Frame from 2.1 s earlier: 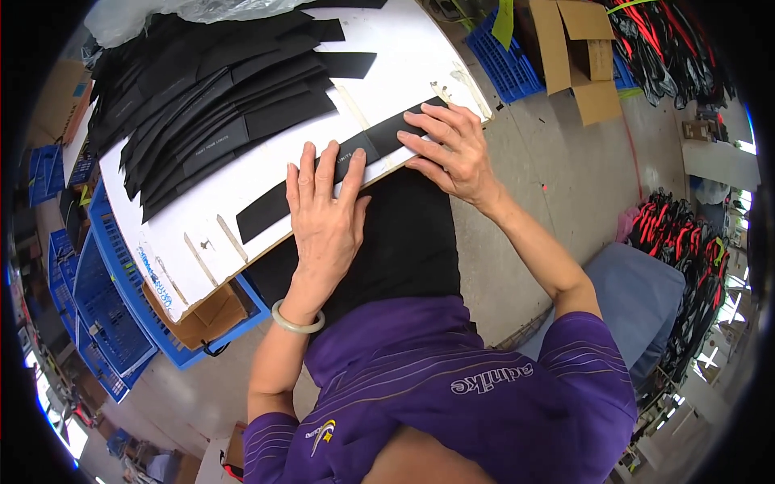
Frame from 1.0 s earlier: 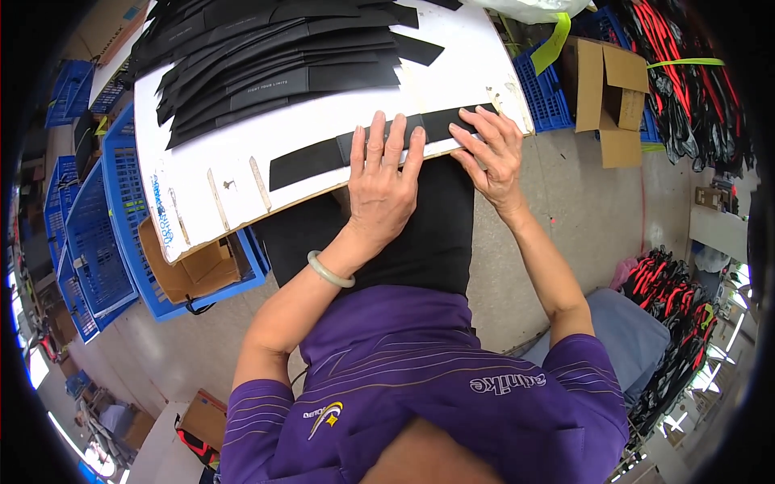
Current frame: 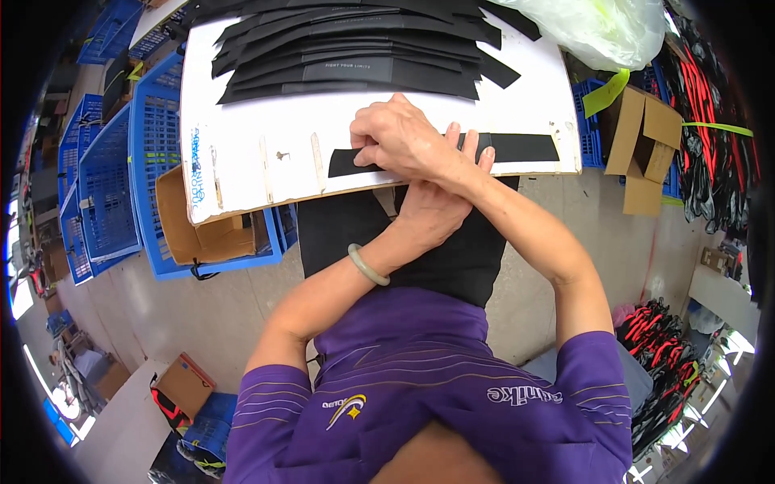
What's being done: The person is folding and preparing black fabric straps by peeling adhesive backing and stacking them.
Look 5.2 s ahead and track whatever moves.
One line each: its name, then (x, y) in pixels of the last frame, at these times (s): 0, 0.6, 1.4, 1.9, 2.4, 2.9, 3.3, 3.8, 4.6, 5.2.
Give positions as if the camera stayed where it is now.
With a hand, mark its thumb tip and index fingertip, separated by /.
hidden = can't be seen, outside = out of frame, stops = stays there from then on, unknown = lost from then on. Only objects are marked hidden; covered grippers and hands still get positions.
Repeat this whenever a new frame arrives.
black fabric strap: (446, 150) (446, 150) (308, 143) (269, 139) (258, 141) stops
black fabric strap: (348, 70) (348, 70) (348, 70) (318, 78) (363, 78) (385, 77) (374, 80) (425, 42) (320, 81) (319, 71)
left hand: (471, 183)/(491, 151) (470, 187)/(485, 155) (320, 159)/(333, 138) (287, 145)/(280, 114) (360, 60)/(378, 53) (385, 46)/(396, 54) (337, 32)/(374, 41) (451, 8)/(456, 24) (349, 34)/(363, 70) (377, 55)/(379, 28)
right hand: (360, 159)/(369, 147) (344, 164)/(352, 151) (435, 88)/(436, 78) (385, 61)/(389, 54) (435, 125)/(448, 120) (432, 116)/(441, 117) (427, 118)/(432, 97) (459, 114)/(479, 77) outside (439, 16)/(445, 29)

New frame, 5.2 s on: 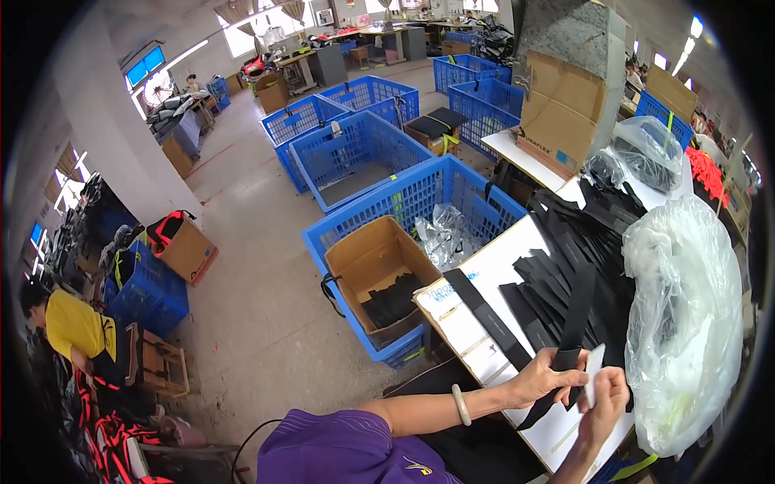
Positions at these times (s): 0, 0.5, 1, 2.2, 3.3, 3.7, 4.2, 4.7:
black fabric strap: (567, 353) (552, 357) (528, 352) (535, 363) (542, 367) (545, 370) (542, 410) (553, 387)
small white foam strip: (593, 373) (568, 371) (567, 385) (530, 404) hidden hidden hidden hidden
left hand: (586, 373)/(593, 359) (573, 374)/(576, 372) (543, 324)/(546, 339) (545, 321)/(556, 345) (544, 327)/(559, 358) (563, 347)/(571, 362) (568, 431)/(571, 427) (572, 383)/(568, 398)
right hand: (610, 373)/(605, 379) (566, 390)/(575, 386) (557, 396)/(563, 403) (532, 414)/(541, 413) (525, 408)/(539, 411) (534, 412)/(544, 413) (528, 438)/(540, 442) (535, 442)/(546, 429)

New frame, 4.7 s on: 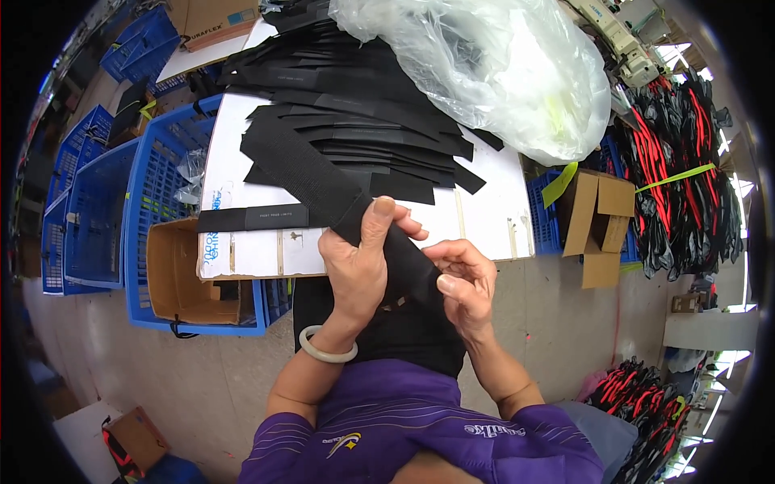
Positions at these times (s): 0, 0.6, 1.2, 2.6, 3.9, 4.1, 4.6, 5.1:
black fabric strap: (369, 226) (395, 205) (434, 240) (425, 244) (422, 242) (425, 241) (419, 240) (421, 248)
left hand: (386, 202)/(406, 214) (381, 201)/(374, 232) (419, 282)/(440, 246) (429, 274)/(454, 246) (437, 272)/(451, 248) (439, 273)/(453, 248) (441, 277)/(460, 253) (455, 277)/(470, 250)
right hand: (429, 280)/(426, 256) (448, 239)/(454, 233) (466, 268)/(473, 248) (466, 267)/(471, 246) (344, 251)/(347, 240) (345, 246)/(346, 240) (337, 242)/(340, 240) (350, 250)/(356, 240)

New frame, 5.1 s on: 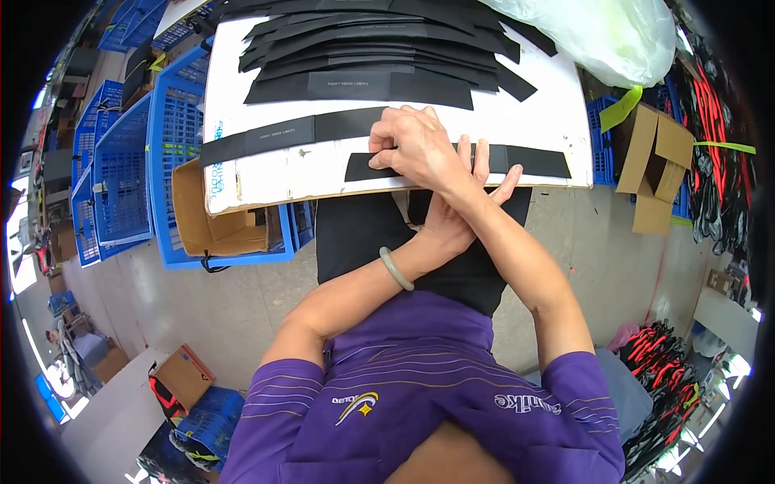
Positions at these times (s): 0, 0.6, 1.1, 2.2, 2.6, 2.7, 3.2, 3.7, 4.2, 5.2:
black fabric strap: (460, 161) (459, 160) (456, 158) (282, 139) (274, 140) stops
black fabric strap: (349, 85) (349, 85) (349, 85) (340, 86) (371, 108) (373, 110) (389, 110) (400, 86) (412, 57) (349, 109)
left hand: (500, 199)/(519, 169) (502, 200)/(523, 171) (502, 197)/(522, 168) (327, 152)/(307, 113) (378, 102)/(390, 82) (378, 100)/(390, 78) (387, 78)/(393, 77) (366, 36)/(406, 41) (393, 18)/(425, 22) (333, 55)/(352, 84)
right hand: (375, 163)/(382, 151) (375, 162)/(384, 152) (378, 157)/(383, 145) (374, 97)/(373, 90) (438, 142)/(459, 121) (444, 148)/(464, 133) (443, 152)/(453, 155) (446, 130)/(456, 120) (435, 132)/(466, 82) (575, 12)/(569, 7)

